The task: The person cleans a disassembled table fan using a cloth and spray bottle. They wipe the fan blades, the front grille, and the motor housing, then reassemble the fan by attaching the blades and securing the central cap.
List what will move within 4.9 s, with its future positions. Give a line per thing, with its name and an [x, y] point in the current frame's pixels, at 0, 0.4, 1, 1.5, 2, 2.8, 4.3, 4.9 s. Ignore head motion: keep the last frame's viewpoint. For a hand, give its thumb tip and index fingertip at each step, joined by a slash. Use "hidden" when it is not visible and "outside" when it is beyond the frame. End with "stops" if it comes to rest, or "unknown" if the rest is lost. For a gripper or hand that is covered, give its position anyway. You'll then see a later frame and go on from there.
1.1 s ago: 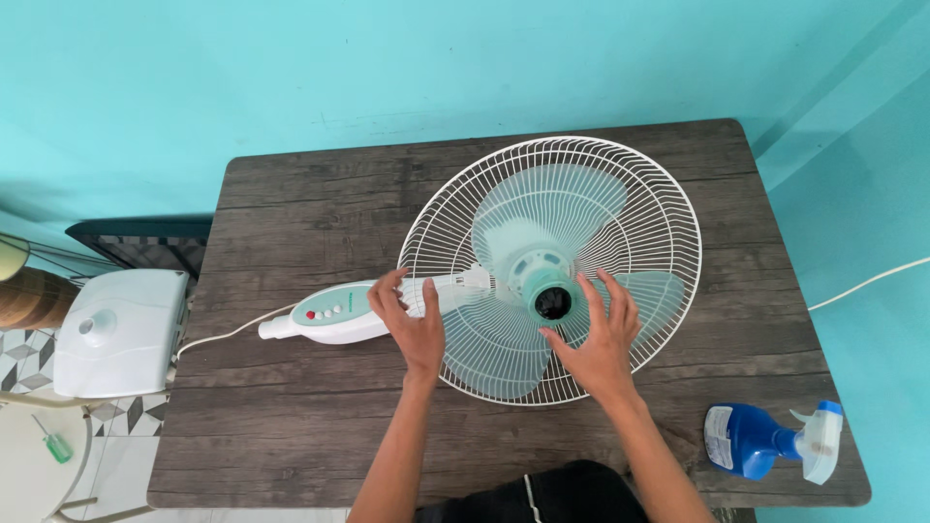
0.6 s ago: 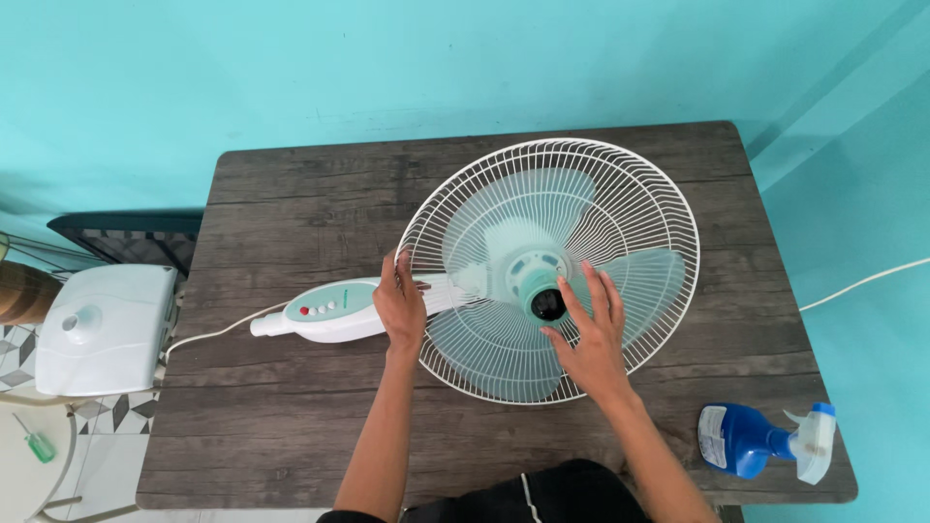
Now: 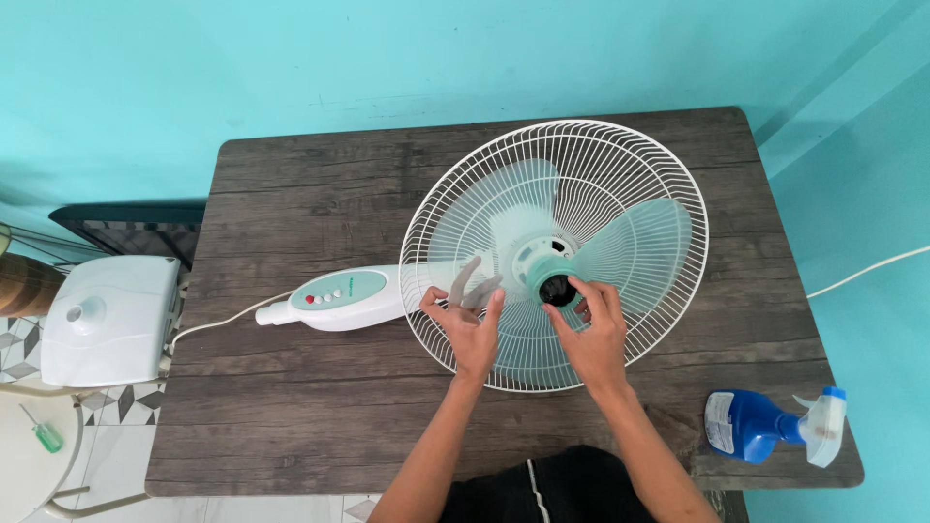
white table fan with green blades and black cap: [530, 263] [534, 259] [534, 262] [531, 264] [523, 260] [504, 194] [490, 189] [490, 189]
left hand: [498, 292]/[454, 287] [513, 284]/[483, 277] [514, 284]/[486, 276] [433, 294]/[411, 288] [392, 263]/[401, 260] [379, 186]/[385, 196] [413, 273]/[394, 253] [506, 457]/[505, 418]
right hand: [546, 310]/[571, 277] [551, 308]/[569, 275] [552, 313]/[567, 276] [659, 313]/[693, 300] [668, 302]/[658, 295] [639, 239]/[629, 230] [584, 315]/[599, 290] [547, 443]/[542, 412]

